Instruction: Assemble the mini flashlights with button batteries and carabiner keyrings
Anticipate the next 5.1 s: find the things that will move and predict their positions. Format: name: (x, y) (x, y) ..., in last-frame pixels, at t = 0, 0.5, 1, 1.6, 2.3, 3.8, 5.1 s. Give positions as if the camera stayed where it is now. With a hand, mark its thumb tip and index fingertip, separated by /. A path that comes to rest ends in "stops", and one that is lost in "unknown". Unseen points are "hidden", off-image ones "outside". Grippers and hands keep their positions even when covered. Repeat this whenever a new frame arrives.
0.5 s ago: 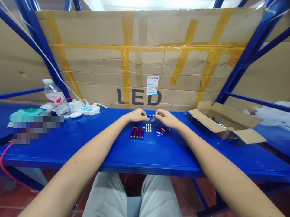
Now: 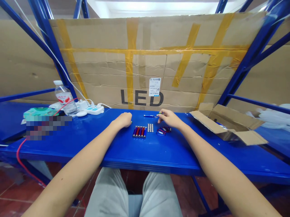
green flashlight body: (137, 125) (130, 129) (132, 132) stops
green cap with carabiner keyring: (159, 115) (159, 116) (159, 117) (153, 118) (153, 117) hidden (172, 129)
left hand: (130, 124)/(130, 123) (132, 128)/(132, 127) (134, 131)/(134, 127) (153, 120)/(153, 119) (151, 117)/(151, 119) (138, 114)/(138, 113) (132, 122)/(135, 122)
right hand: (158, 115)/(160, 117) (158, 117)/(160, 119) (157, 118)/(159, 120) (151, 120)/(153, 121) (152, 120)/(154, 120) (170, 119)/(166, 116) (176, 129)/(174, 129)

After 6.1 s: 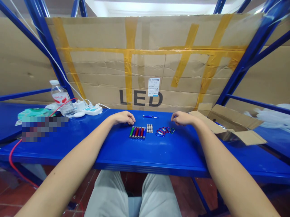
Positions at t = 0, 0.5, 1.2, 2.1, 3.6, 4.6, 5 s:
blue flashlight body: (147, 116) (147, 116) (152, 117) (153, 116) (148, 119) (149, 121) (137, 116)
blue cap with carabiner keyring: (155, 117) (155, 117) (157, 118) (156, 116) (152, 119) (154, 119) (163, 112)
left hand: (133, 124)/(135, 123) (133, 127)/(135, 124) (153, 119)/(153, 116) (154, 117)/(153, 118) (148, 120)/(147, 121) (150, 123)/(149, 124) (138, 118)/(138, 120)
right hand: (175, 123)/(172, 123) (174, 122)/(171, 122) (161, 120)/(156, 118) (155, 117)/(159, 120) (154, 118)/(153, 120) (154, 119)/(154, 121) (162, 113)/(162, 116)

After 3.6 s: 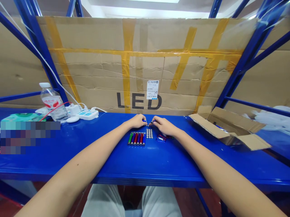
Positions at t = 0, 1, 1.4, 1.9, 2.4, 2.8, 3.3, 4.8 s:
blue flashlight body: (147, 124) (148, 125) (136, 120) (128, 125) (125, 137) (126, 139) stops
blue cap with carabiner keyring: (151, 123) (153, 123) (163, 116) (162, 117) (161, 119) (161, 120) (160, 120) (153, 119)
left hand: (147, 124)/(146, 125) (150, 128)/(148, 128) (137, 122)/(137, 124) (126, 126)/(127, 125) (127, 135)/(128, 131) (127, 137)/(131, 132) (128, 138)/(130, 133) (150, 122)/(151, 124)
right hand: (154, 123)/(153, 124) (154, 123)/(154, 125) (162, 117)/(162, 120) (162, 119)/(162, 123) (162, 120)/(162, 124) (162, 121)/(162, 125) (161, 121)/(161, 125) (153, 123)/(150, 121)

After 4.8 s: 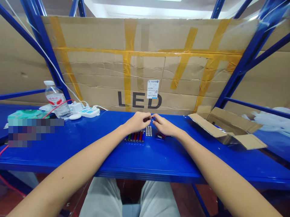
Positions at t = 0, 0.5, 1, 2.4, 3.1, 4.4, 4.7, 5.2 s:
blue cap with carabiner keyring: (152, 118) (153, 119) hidden (175, 133) stops
left hand: (150, 121)/(150, 122) (151, 123)/(154, 124) (141, 116)/(144, 116) (131, 119)/(133, 118) (127, 127)/(128, 128) (128, 122)/(128, 123) (125, 119)/(127, 120) (127, 120)/(128, 120)
right hand: (153, 121)/(149, 119) (153, 121)/(151, 121) (179, 122)/(177, 124) (178, 136)/(178, 135) (176, 131)/(178, 131) (175, 126)/(175, 127) stops

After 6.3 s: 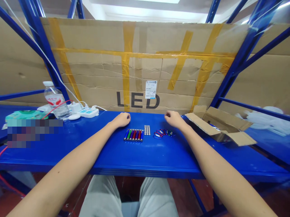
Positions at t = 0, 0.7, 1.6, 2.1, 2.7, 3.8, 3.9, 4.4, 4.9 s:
blue flashlight body: (142, 136) (142, 135) (156, 133) (158, 121) (157, 121) (155, 121) stops
silver button battery: hidden hidden hidden hidden hidden (141, 124) (141, 124) (142, 114) (151, 120)
left hand: (129, 120)/(130, 121) (143, 130)/(143, 131) (142, 122)/(144, 124) (143, 126)/(151, 127) (144, 126)/(150, 128) (140, 123)/(141, 124) (140, 123)/(139, 124) (141, 115)/(143, 115) (151, 119)/(154, 119)
right hand: (166, 117)/(165, 118) (145, 135)/(141, 138) (161, 137)/(160, 134) (161, 126)/(159, 122) (161, 126)/(159, 123) (156, 124)/(154, 123) (155, 124)/(154, 124) (154, 124)/(152, 123) (152, 124)/(151, 124)

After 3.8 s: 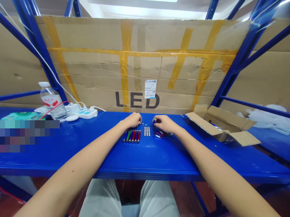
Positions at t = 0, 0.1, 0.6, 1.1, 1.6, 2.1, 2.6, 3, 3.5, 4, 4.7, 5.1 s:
silver button battery: (140, 125) (140, 124) (142, 115) (151, 120) hidden hidden hidden hidden hidden hidden hidden hidden
silver button battery: (143, 124) (143, 124) (143, 124) (143, 124) (143, 124) (144, 124) (148, 117) (152, 120) hidden hidden hidden hidden
silver button battery: (145, 125) (145, 125) (145, 125) (145, 125) (145, 125) (145, 125) (145, 125) (145, 125) (145, 125) (146, 125) (152, 122) (152, 121)
left hand: (140, 123)/(141, 124) (139, 123)/(139, 124) (141, 115)/(142, 116) (150, 120)/(154, 119) (144, 118)/(147, 118) (143, 124)/(144, 124) (147, 119)/(148, 119) (151, 121)/(153, 121) (146, 119)/(150, 118) (143, 124)/(147, 127) (150, 120)/(150, 121) (150, 119)/(152, 120)

